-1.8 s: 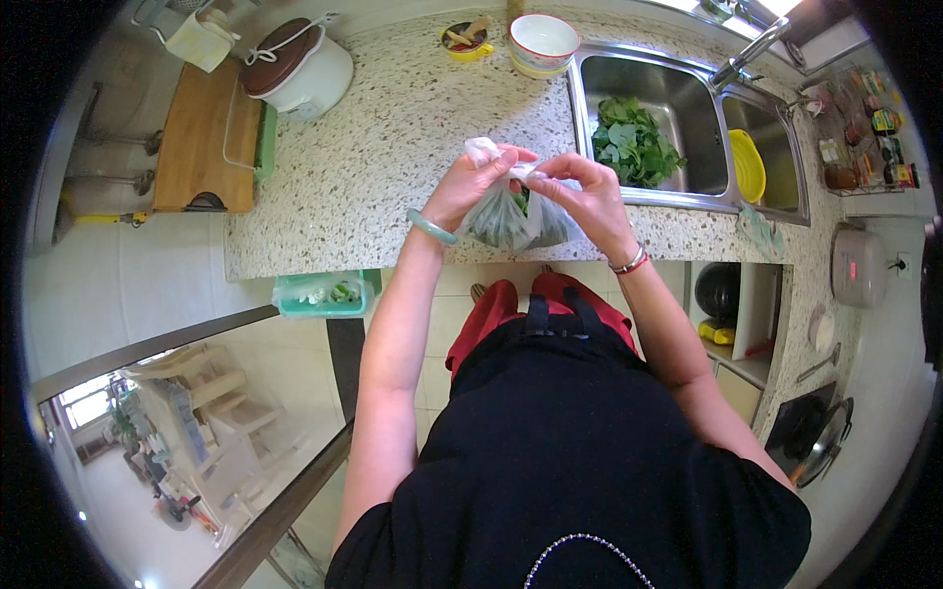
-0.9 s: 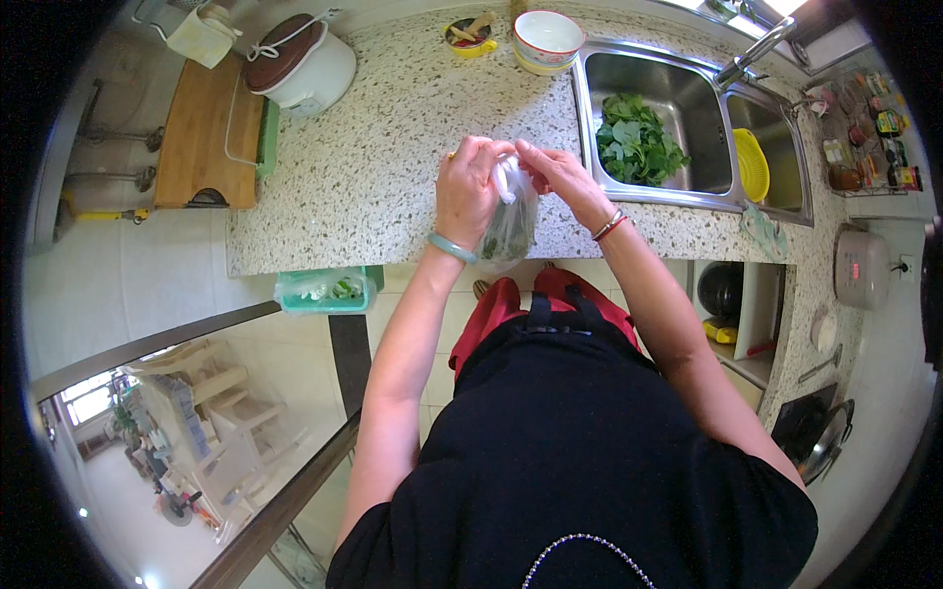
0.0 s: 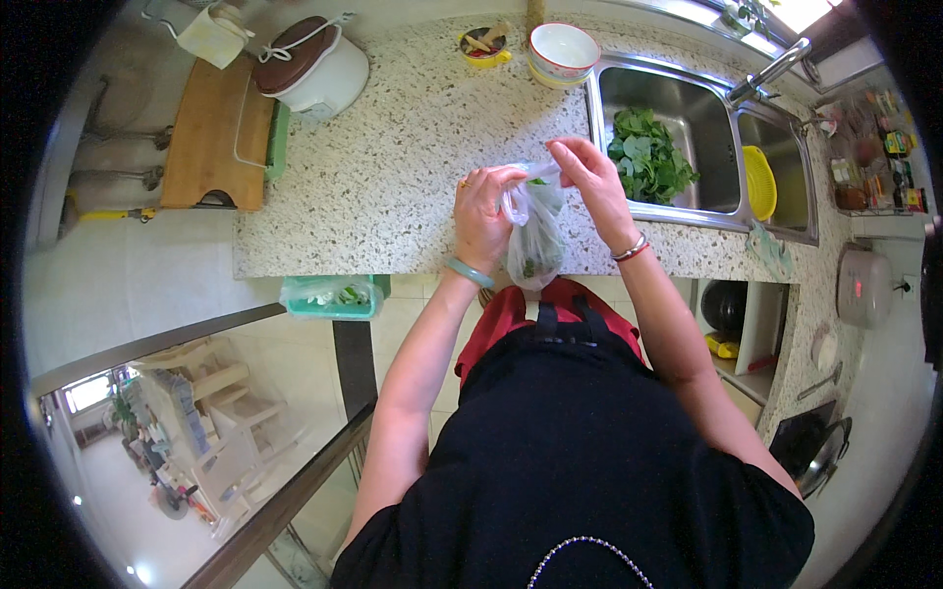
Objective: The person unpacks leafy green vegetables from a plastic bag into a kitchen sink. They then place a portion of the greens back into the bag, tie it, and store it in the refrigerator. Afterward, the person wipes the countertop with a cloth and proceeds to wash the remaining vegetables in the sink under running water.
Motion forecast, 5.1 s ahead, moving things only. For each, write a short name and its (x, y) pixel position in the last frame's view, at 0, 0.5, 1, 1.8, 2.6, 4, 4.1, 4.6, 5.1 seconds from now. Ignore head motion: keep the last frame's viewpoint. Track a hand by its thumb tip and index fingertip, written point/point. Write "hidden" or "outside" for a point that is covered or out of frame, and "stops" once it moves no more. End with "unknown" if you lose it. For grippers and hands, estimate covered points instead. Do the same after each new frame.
clear plastic bag of leafy greens: (533, 233) (540, 229) (535, 217) (532, 218) (538, 216) (547, 228) (545, 224) (543, 220) (543, 207)
left hand: (516, 192)/(521, 176) (521, 199)/(533, 177) (491, 229)/(498, 213) (489, 252)/(474, 225) (507, 233)/(520, 217) (542, 208)/(545, 198) (540, 209)/(541, 200) (521, 193)/(522, 192) (532, 210)/(520, 195)
right hand: (552, 152)/(548, 153) (548, 162)/(545, 164) (576, 149)/(578, 150) (585, 145)/(579, 153) (558, 175)/(563, 178) (547, 193)/(527, 177) (551, 190)/(539, 183) (563, 194)/(559, 190) (581, 180)/(576, 173)

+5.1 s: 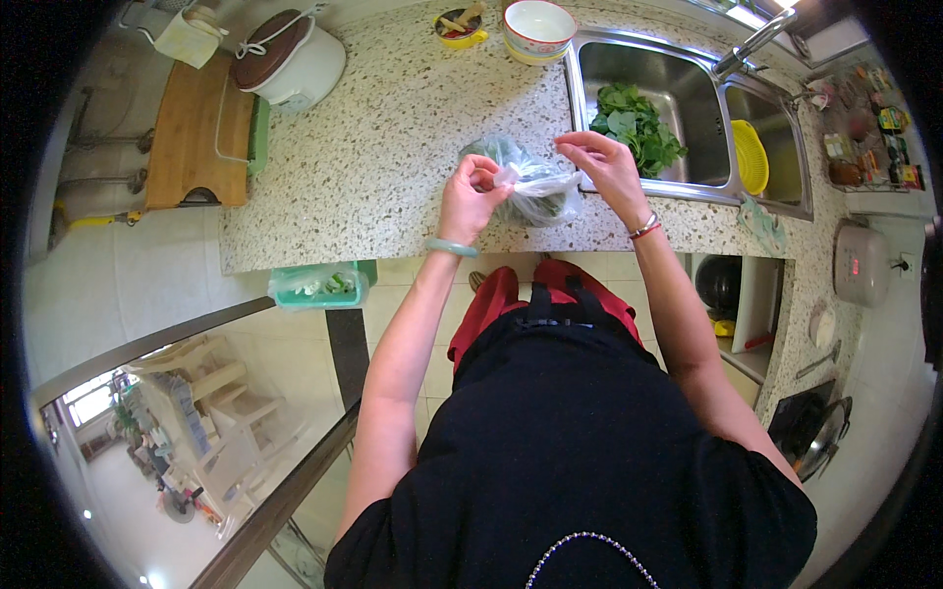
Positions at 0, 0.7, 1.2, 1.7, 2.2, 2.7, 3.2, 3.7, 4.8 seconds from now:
clear plastic bag of leafy greens: (523, 183) (522, 214) (511, 209) (517, 207) (515, 198) (483, 208) (389, 258) (290, 356) (199, 409)
left hand: (512, 187)/(499, 172) (502, 185)/(513, 168) (507, 194)/(513, 177) (489, 203)/(478, 177) (525, 200)/(482, 163) (433, 206)/(458, 186) (354, 267)/(372, 236) (281, 353)/(277, 327) (191, 427)/(195, 437)
right hand: (561, 153)/(555, 147) (517, 183)/(512, 177) (526, 179)/(528, 175) (544, 166)/(541, 157) (573, 158)/(552, 157) (509, 162)/(500, 136) (427, 200)/(405, 169) (275, 320)/(267, 288) (178, 374)/(184, 392)

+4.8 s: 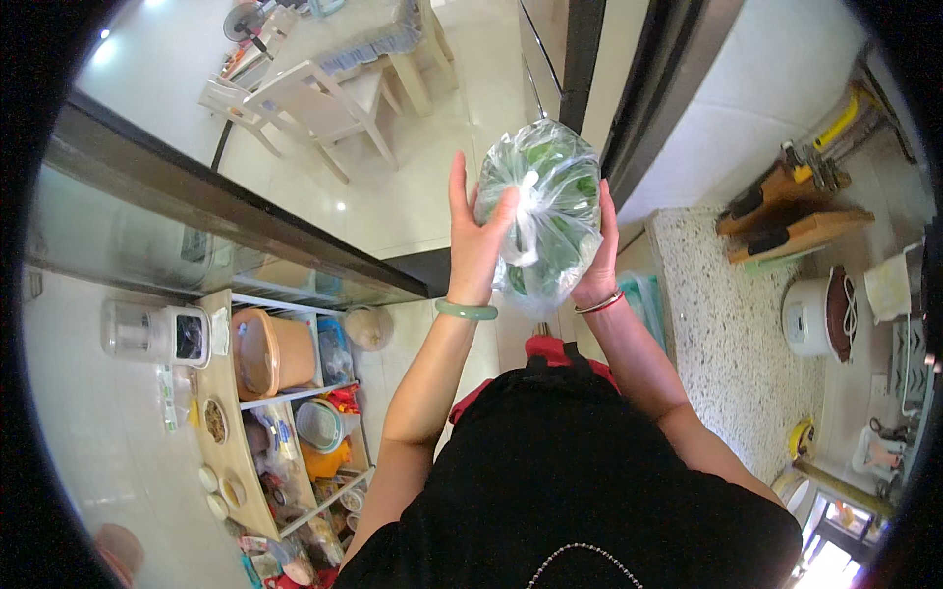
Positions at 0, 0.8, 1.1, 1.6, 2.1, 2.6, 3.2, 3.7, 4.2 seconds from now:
clear plastic bag of leafy greens: (539, 214) (461, 70) (453, 43) (480, 17) (500, 34) (515, 47) (519, 53) (525, 66) (520, 72)
right beige refrigerator door: (619, 59) (619, 59) (619, 59) (619, 59) (619, 59) (619, 59) (619, 59) (714, 157) (687, 114)
left hand: (511, 194)/(453, 161) (452, 65)/(430, 57) (442, 41)/(441, 38) (469, 16)/(473, 17) (487, 26)/(496, 29) (502, 35)/(516, 40) (518, 45)/(538, 48) (536, 51)/(542, 57) (536, 54)/(542, 62)
right hand: (608, 185)/(558, 170) (475, 41)/(498, 31) (464, 19)/(486, 13) (518, 1)/(509, 8) (540, 35)/(530, 32) (540, 59)/(540, 53) (543, 70)/(545, 65) (547, 64)/(547, 59) (533, 70)/(536, 65)

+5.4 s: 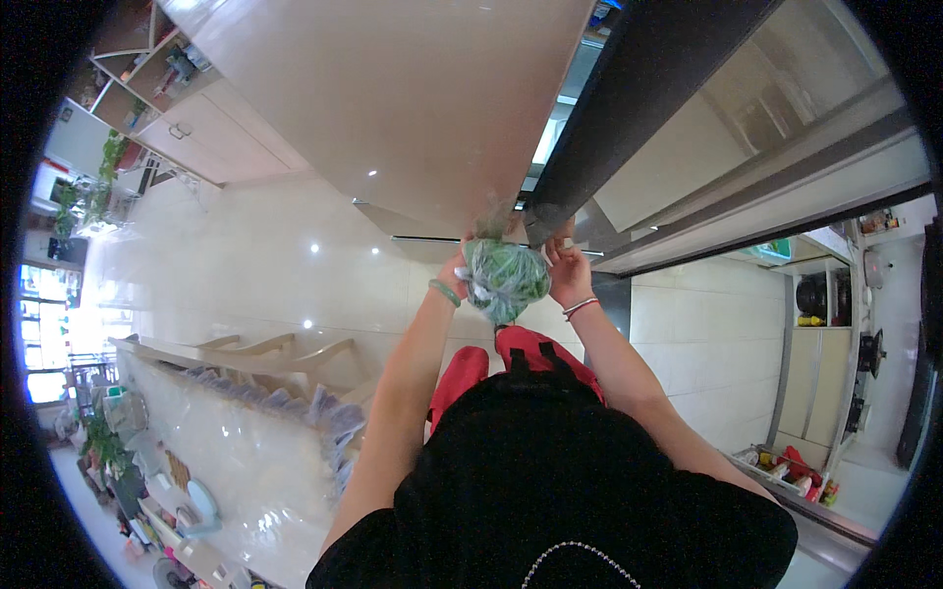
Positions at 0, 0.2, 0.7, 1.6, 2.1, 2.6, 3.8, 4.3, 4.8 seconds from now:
clear plastic bag of leafy greens: (504, 278) (480, 313) (444, 350) (528, 287) (658, 160) (683, 65) (662, 22) (669, 27) (669, 27)
left beige refrigerator door: (405, 103) (441, 131) (255, 107) (200, 110) stops
right beige refrigerator door: (685, 125) (698, 155) (806, 225) (865, 259) stops
left hand: (466, 238)/(487, 239) (460, 274)/(461, 255) (425, 349)/(420, 301) (495, 301)/(510, 286) (635, 158)/(605, 115) (675, 76)/(639, 53) (653, 60)/(641, 36) (596, 101)/(610, 94) (493, 275)/(487, 204)
right hand: (563, 247)/(556, 235) (578, 271)/(569, 264) (636, 328)/(623, 318) (607, 337)/(590, 322) (662, 199)/(695, 167) (692, 94)/(717, 86) (698, 62)/(679, 59) (711, 145)/(670, 109) (670, 229)/(611, 173)

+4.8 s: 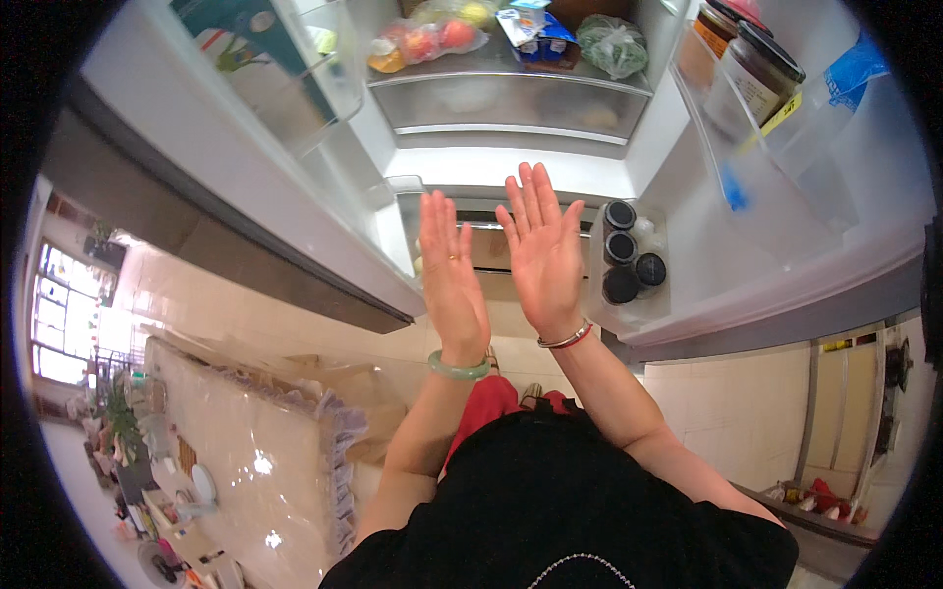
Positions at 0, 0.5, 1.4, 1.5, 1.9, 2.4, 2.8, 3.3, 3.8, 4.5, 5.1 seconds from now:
left beige refrigerator door: (236, 155) (253, 177) (315, 95) (336, 96) (354, 86) (354, 86) (354, 86) (333, 63) (351, 60) (360, 48) (361, 48)
right beige refrigerator door: (774, 199) (774, 199) (774, 199) (774, 199) (774, 199) (815, 220) (741, 140) (651, 59) (648, 46) (650, 66) (648, 66)
left hand: (421, 239)/(429, 196) (318, 309)/(304, 264) (424, 274)/(409, 207) (490, 297)/(479, 210) (715, 364)/(749, 291) (674, 292)/(667, 203) (547, 185)/(485, 111) (499, 109)/(464, 60) (495, 104)/(479, 55) (511, 89)/(480, 39) (516, 93)/(491, 47)
right hand: (585, 202)/(536, 166) (363, 259)/(395, 181) (584, 268)/(610, 189) (665, 330)/(712, 245) (815, 377)/(849, 367) (770, 329)/(818, 336) (654, 248)/(756, 235) (538, 145)/(608, 97) (511, 101)/(555, 52) (524, 92)/(547, 50) (532, 78)/(540, 40)

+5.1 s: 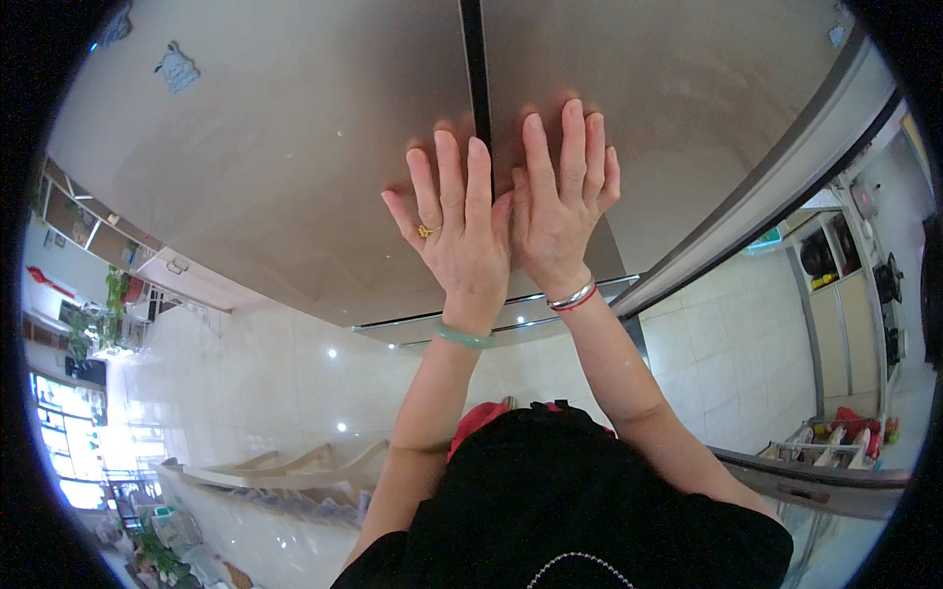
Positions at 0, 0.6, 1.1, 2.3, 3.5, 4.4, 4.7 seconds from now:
right beige refrigerator door: (656, 125) (628, 125) (628, 125) hidden hidden hidden hidden
left hand: (509, 190)/(472, 139) (467, 268)/(477, 173) (691, 233)/(726, 200) (867, 213)/(874, 216) (862, 178)/(864, 177) (841, 175)/(837, 177) (836, 195)/(832, 191)
right hand: (528, 169)/(534, 118) (686, 246)/(656, 165) (816, 322)/(797, 259) (893, 290)/(889, 263) (884, 217)/(877, 201) (852, 193)/(845, 191) (835, 199)/(834, 195)

